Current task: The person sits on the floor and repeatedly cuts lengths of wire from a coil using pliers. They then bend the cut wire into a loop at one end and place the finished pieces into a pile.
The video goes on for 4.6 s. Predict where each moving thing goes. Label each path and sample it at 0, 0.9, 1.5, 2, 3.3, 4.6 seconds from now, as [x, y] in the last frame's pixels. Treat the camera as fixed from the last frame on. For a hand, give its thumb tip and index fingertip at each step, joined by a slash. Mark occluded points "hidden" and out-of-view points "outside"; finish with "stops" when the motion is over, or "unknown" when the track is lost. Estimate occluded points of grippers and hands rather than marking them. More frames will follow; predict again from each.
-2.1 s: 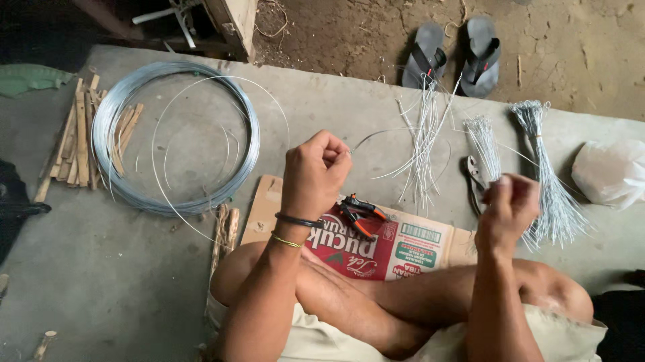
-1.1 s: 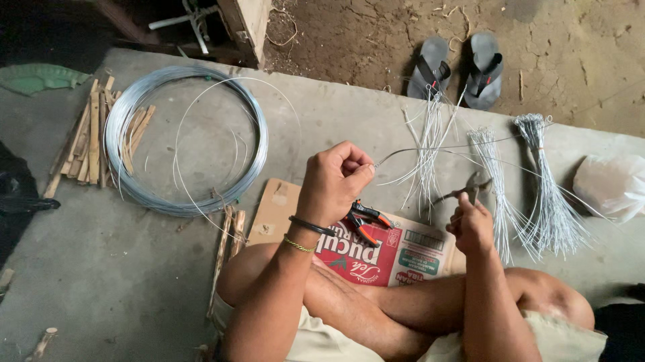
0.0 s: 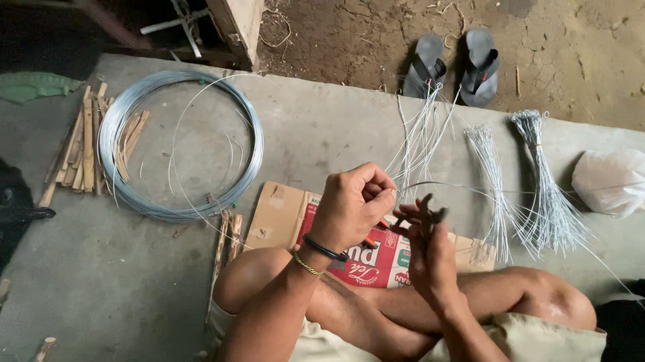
dark metal slip-joint pliers: [427, 221] [418, 219] [420, 211] [427, 224] [414, 223] [427, 235]
single looped wire piece: [472, 189] [485, 206] [484, 187] [485, 180] [429, 89] [500, 217]
long loose strand of coil wire: [177, 123] [178, 121] [183, 122] [161, 131] [151, 88] [177, 82]
left hand: [392, 189]/[388, 190] [408, 208]/[403, 207] [409, 199]/[406, 196] [414, 217]/[412, 199] [406, 208]/[416, 186] [415, 227]/[416, 205]
right hand: [414, 226]/[419, 203] [408, 212]/[418, 201] [413, 223]/[417, 211] [412, 223]/[420, 210] [410, 231]/[412, 222] [407, 223]/[417, 214]

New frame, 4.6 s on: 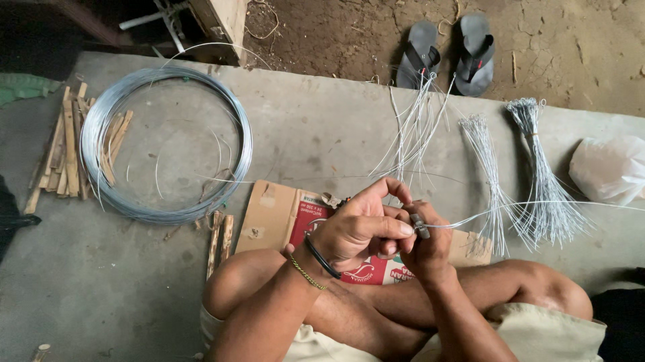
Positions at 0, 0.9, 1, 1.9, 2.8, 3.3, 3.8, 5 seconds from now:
dark metal slip-joint pliers: [420, 229] [413, 225] [414, 224] [414, 221] [404, 224] [405, 219] [412, 217] [427, 218]
single looped wire piece: [492, 209] [486, 191] [487, 188] [448, 154] [416, 86] [450, 132] [478, 159] [461, 183]
long loose strand of coil wire: [151, 82] [155, 80] [156, 79] [123, 80] [127, 94] [131, 98] [136, 74] [130, 73]
left hand: [405, 224]/[407, 200] [394, 211]/[395, 189] [393, 214]/[397, 192] [404, 217]/[395, 190] [399, 203]/[404, 180] [392, 201]/[383, 177] [400, 210]/[392, 184] [369, 187]/[380, 188]
right hand: [399, 218]/[410, 209] [401, 225]/[403, 215] [405, 222]/[405, 212] [406, 228]/[411, 221] [398, 230]/[404, 223] [395, 221]/[399, 216] [400, 220]/[406, 212] [426, 243]/[431, 241]

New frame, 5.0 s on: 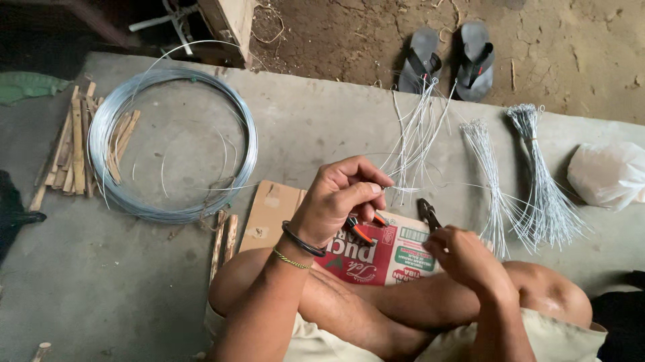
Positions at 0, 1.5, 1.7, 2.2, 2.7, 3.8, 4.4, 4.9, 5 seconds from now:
orange and black wire cutters: [361, 225] [361, 225] [361, 225] [361, 225] [361, 225] [376, 210] [387, 211] [389, 219] [388, 220]
single looped wire piece: [466, 184] [308, 181] [282, 189] [307, 200] [369, 186] [362, 188] [371, 194] [376, 202] [377, 202]
long loose strand of coil wire: [146, 72] [202, 58] [216, 66] [218, 71] [185, 77] [171, 86] [185, 85] [190, 86] [192, 85]
left hand: [375, 187]/[386, 188] [236, 124]/[250, 134] [184, 122]/[201, 134] [236, 141]/[198, 111] [358, 186]/[359, 171] [358, 183]/[361, 181] [366, 190]/[368, 191] [372, 200]/[371, 200] [373, 201]/[372, 199]
right hand: [429, 244]/[433, 243] [372, 229]/[367, 222] [362, 233]/[359, 227] [360, 213]/[359, 208] [395, 189]/[413, 172] [359, 227]/[362, 212] [371, 222]/[379, 205] [360, 241]/[368, 225] [360, 241]/[369, 231]

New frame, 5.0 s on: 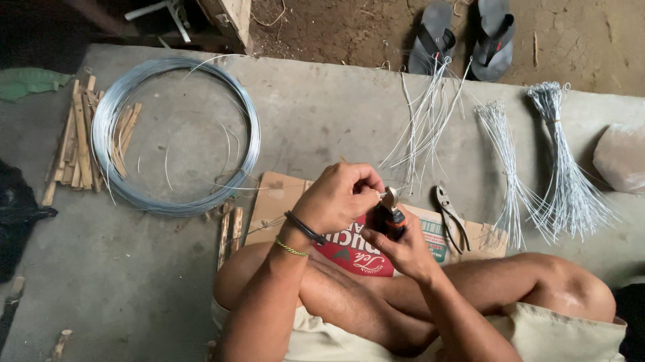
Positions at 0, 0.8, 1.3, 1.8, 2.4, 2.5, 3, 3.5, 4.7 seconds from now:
orange and black wire cutters: [392, 214] [372, 212] [353, 227] [363, 231] stops
single looped wire piece: [381, 195] [368, 198] [416, 158] [450, 129] hidden hidden hidden hidden hidden
long loose strand of coil wire: [185, 75] [183, 77] [160, 85] stops
small bundle of looped wires: [508, 165] [508, 165] [508, 165] [508, 165] [508, 165] [515, 166] [546, 152] [480, 170] [516, 157]
left hand: [377, 194]/[376, 192] [364, 195]/[363, 195] [417, 248]/[425, 246] [365, 169]/[367, 152] [327, 151]/[311, 134] [326, 151]/[311, 135] [391, 140]/[390, 127] [405, 131]/[393, 120] [128, 132]/[115, 123]
right hand: [365, 234]/[374, 223] [364, 226]/[370, 214] [402, 210]/[385, 204] [446, 170]/[447, 155] [473, 164]/[486, 152] [492, 162]/[511, 150] [526, 169]/[538, 157] [462, 174]/[472, 158] [497, 170]/[516, 154]

